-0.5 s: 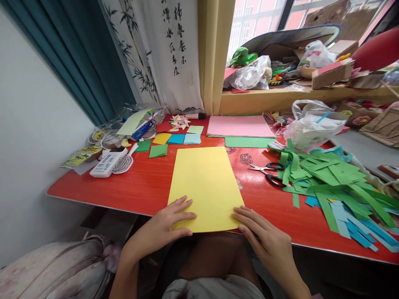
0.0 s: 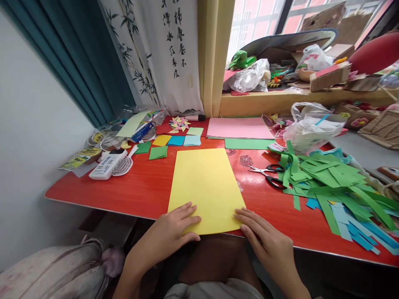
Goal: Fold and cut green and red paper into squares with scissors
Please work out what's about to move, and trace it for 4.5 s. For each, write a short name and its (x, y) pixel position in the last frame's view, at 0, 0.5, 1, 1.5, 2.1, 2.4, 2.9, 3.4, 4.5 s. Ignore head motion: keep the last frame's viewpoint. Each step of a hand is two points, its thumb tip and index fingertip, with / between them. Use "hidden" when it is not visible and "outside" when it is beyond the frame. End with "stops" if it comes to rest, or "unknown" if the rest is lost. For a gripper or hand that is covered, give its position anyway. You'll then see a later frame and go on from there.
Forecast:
yellow paper sheets: (205, 187) (205, 187) (205, 187) (207, 186) (196, 178) (206, 187) stops
left hand: (198, 236)/(201, 220) (196, 235)/(202, 221) (194, 237)/(201, 220) (199, 230)/(200, 216) (174, 206)/(175, 208) (193, 229)/(193, 214) (197, 233)/(198, 226) (218, 238)/(214, 223) (218, 239)/(218, 220)
right hand: (243, 225)/(235, 216) (238, 230)/(232, 219) (238, 231)/(232, 218) (266, 227)/(255, 208) (261, 230)/(250, 226) (257, 229)/(247, 222) (250, 230)/(247, 200) (246, 223)/(244, 193) (244, 223)/(244, 195)

